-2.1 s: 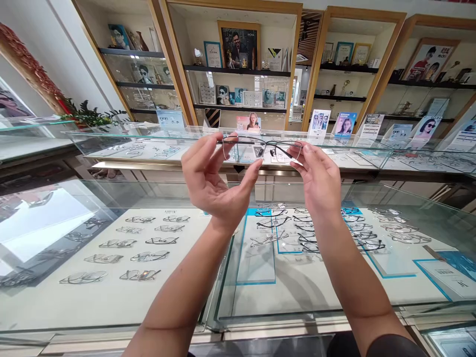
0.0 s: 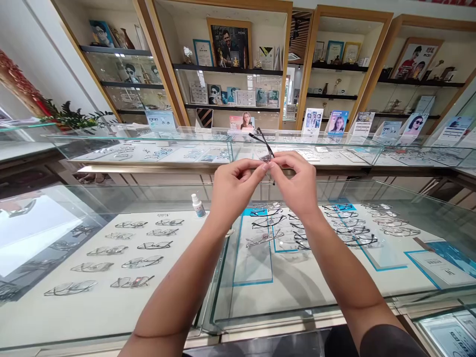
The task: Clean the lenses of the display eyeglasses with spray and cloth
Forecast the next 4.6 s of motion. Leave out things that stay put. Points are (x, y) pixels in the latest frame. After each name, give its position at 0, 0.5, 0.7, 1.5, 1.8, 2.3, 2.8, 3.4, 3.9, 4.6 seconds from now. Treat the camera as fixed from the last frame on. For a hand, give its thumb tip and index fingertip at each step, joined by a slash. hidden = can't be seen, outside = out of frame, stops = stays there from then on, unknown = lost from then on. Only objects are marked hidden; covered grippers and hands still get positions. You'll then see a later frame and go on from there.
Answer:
black-framed eyeglasses: (266, 154) (261, 156) (262, 164) (278, 248) (274, 247) (268, 247) stops
thin light metal-framed eyeglasses: (259, 241) (259, 241) (259, 241) hidden hidden hidden (270, 229) (271, 200) (274, 201) (269, 201)
left hand: (269, 166)/(266, 171) (263, 164)/(259, 168) (261, 167)/(255, 171) (271, 245)/(269, 251) (269, 244)/(266, 247) (265, 234)/(264, 234) (270, 226)/(268, 229) (270, 200)/(268, 201) (274, 203)/(271, 206) (265, 199)/(264, 201)
right hand: (271, 163)/(267, 167) (264, 171)/(260, 174) (267, 172)/(272, 182) (289, 196)/(305, 204) (288, 197)/(303, 205) (286, 199)/(300, 207) (291, 195)/(304, 205) (272, 204)/(273, 208) (276, 201)/(276, 200) (284, 201)/(286, 203)

